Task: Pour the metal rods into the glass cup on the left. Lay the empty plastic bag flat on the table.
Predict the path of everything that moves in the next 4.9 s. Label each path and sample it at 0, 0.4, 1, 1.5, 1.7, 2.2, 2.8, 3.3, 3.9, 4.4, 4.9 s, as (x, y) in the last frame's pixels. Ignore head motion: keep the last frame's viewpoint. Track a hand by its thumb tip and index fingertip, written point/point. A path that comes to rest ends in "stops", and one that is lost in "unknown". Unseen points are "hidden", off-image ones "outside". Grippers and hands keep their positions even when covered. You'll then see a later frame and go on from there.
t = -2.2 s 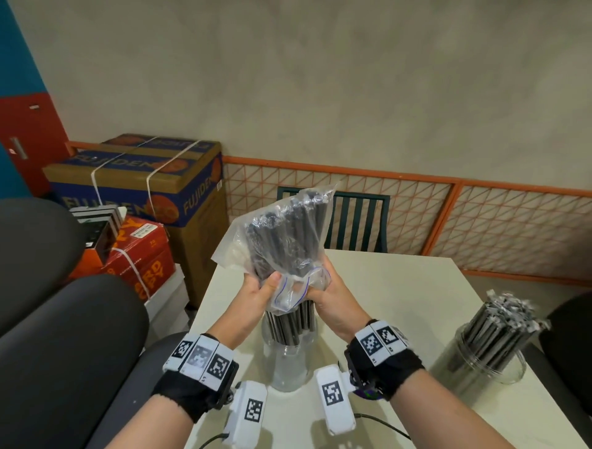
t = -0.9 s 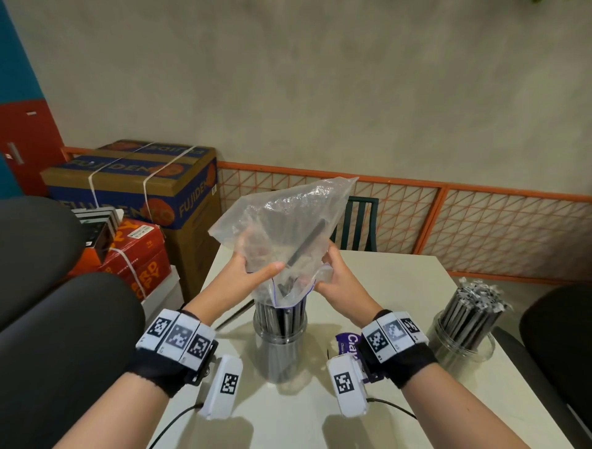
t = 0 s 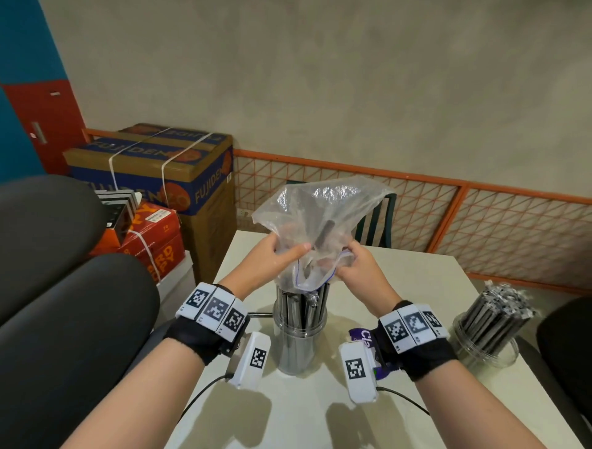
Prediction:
clear plastic zip bag: (316, 227) (314, 215) (319, 195) (364, 208) (438, 289) (492, 394) (541, 430) outside outside outside outside
left hand: (310, 244)/(300, 238) (316, 244)/(311, 234) (304, 219)/(299, 201) (324, 191)/(332, 192) (410, 254)/(422, 251) outside/(416, 424) (488, 396)/(513, 403) outside/(441, 435) outside outside (266, 377)/(272, 376)
right hand: (325, 268)/(321, 241) (336, 252)/(321, 238) (346, 234)/(346, 209) (457, 296)/(435, 264) (470, 265)/(495, 188) (525, 303)/(536, 305) outside outside outside outside (349, 328)/(360, 331)

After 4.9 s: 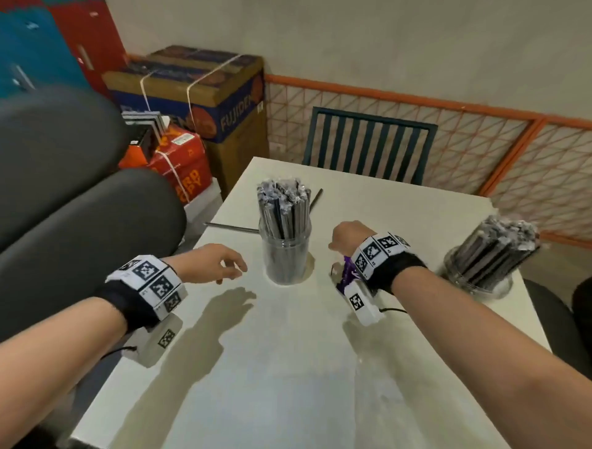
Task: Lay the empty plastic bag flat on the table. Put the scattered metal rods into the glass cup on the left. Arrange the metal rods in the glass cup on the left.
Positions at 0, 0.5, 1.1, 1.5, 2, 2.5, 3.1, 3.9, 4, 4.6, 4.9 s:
single wrapped metal rod: (234, 228) (244, 229) (247, 215) (206, 140) (240, 175) (271, 217) hidden hidden hidden hidden hidden
single wrapped metal rod: (314, 202) (314, 202) (328, 210) (355, 158) (313, 204) (309, 212) hidden hidden hidden hidden hidden
left hand: (242, 274)/(249, 275) (247, 228)/(252, 224) (245, 219)/(244, 217) (213, 151)/(213, 148) (244, 184)/(244, 175) (271, 223)/(266, 212) (297, 215)/(281, 187) (284, 217)/(277, 180) (276, 223)/(268, 184) (283, 221)/(279, 177) (289, 226)/(287, 188)
right hand: (331, 246)/(343, 251) (315, 207)/(320, 201) (320, 221)/(326, 207) (342, 150)/(347, 155) (302, 208)/(304, 208) (308, 224)/(309, 209) (287, 215)/(299, 195) (299, 210)/(322, 183) (298, 225)/(338, 190) (295, 218)/(320, 186) (270, 229)/(304, 192)

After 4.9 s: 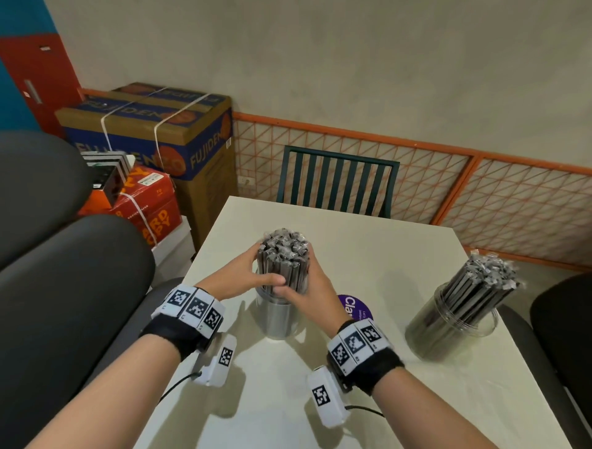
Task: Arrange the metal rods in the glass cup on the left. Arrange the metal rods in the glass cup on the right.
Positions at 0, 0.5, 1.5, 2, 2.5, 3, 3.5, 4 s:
left hand: (287, 279)/(280, 237) (288, 281)/(272, 237) (288, 272)/(280, 230) (287, 272)/(283, 238) (287, 281)/(269, 232) (285, 279)/(272, 234) (290, 279)/(263, 234) (338, 344)/(330, 327)
right hand: (269, 285)/(298, 241) (268, 291)/(305, 240) (283, 275)/(306, 236) (276, 276)/(309, 236) (280, 294)/(307, 246) (283, 298)/(302, 248) (282, 294)/(299, 249) (395, 338)/(390, 321)

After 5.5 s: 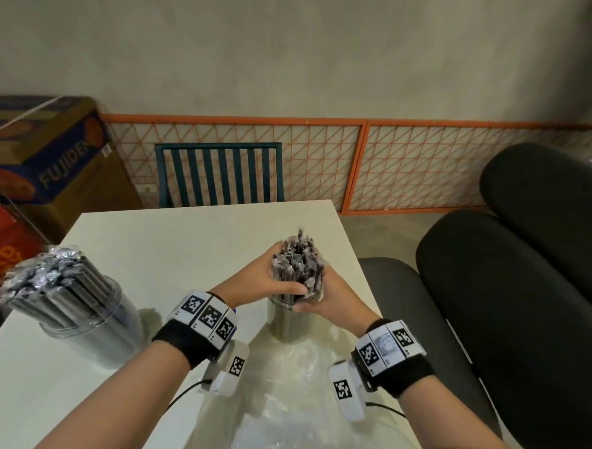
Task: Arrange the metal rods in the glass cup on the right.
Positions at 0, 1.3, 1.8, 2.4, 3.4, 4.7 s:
left hand: (309, 290)/(303, 244) (297, 287)/(284, 231) (292, 261)/(293, 247) (297, 288)/(293, 254) (298, 309)/(281, 250) (308, 278)/(301, 253)
right hand: (291, 306)/(300, 257) (304, 303)/(297, 247) (295, 270)/(297, 243) (284, 302)/(297, 243) (294, 292)/(295, 256) (291, 275)/(302, 242)

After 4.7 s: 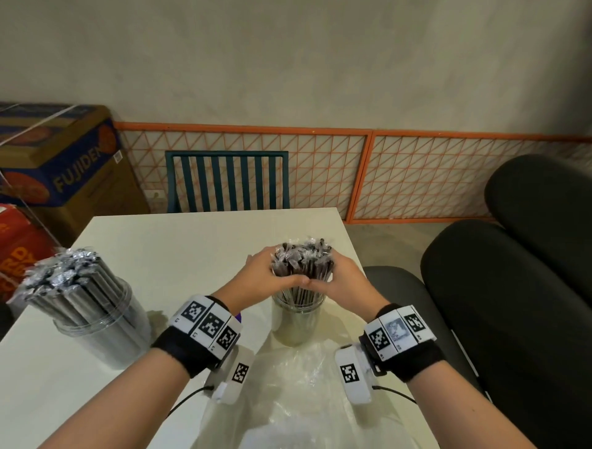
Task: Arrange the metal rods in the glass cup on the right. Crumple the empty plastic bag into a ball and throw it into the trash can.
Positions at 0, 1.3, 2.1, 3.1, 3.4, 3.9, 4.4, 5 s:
clear plastic zip bag: (301, 405) (301, 405) (301, 405) (301, 405) (301, 405) (301, 405) (301, 405) outside
bundle of wrapped metal rods: (300, 282) (299, 282) (301, 283) (300, 290) (300, 293) (298, 291) (297, 296) (297, 296)
left hand: (314, 283)/(308, 258) (310, 283)/(313, 242) (313, 281)/(308, 250) (306, 294)/(305, 262) (314, 300)/(306, 261) (303, 300)/(297, 260) (255, 313)/(242, 297) (232, 417)/(226, 403)
right hand: (298, 280)/(308, 248) (290, 286)/(308, 245) (297, 279)/(308, 247) (296, 302)/(308, 261) (299, 297)/(305, 257) (306, 304)/(316, 254) (361, 324)/(373, 296) (325, 425)/(357, 402)

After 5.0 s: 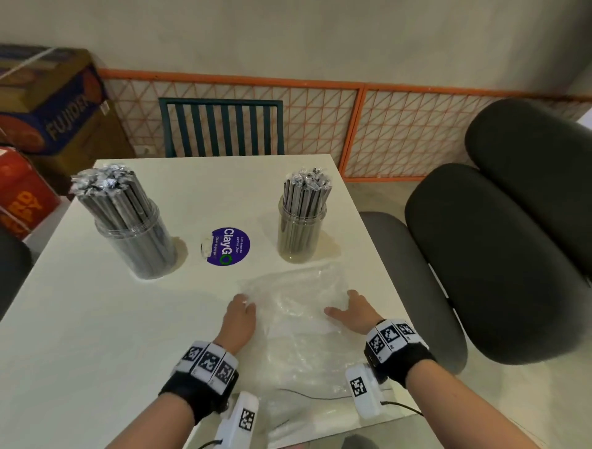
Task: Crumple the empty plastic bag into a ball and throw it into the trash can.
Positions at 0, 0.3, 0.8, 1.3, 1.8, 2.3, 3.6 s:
clear plastic zip bag: (298, 331) (282, 352) (237, 408) hidden hidden hidden outside
clear plastic zip bag: (301, 350) (289, 361) (272, 368) (260, 370) (238, 411) (241, 393) (272, 321)
left hand: (251, 305)/(244, 299) (249, 334)/(238, 328) (242, 333)/(255, 329) (167, 284)/(219, 309) (187, 375)/(223, 319) (207, 359)/(210, 323) (278, 305)/(272, 307)
right hand: (326, 308)/(350, 297) (330, 342)/(349, 324) (321, 348)/(316, 325) (328, 322)/(339, 315) (319, 319)/(318, 319) (359, 280)/(307, 296) (303, 298)/(276, 302)

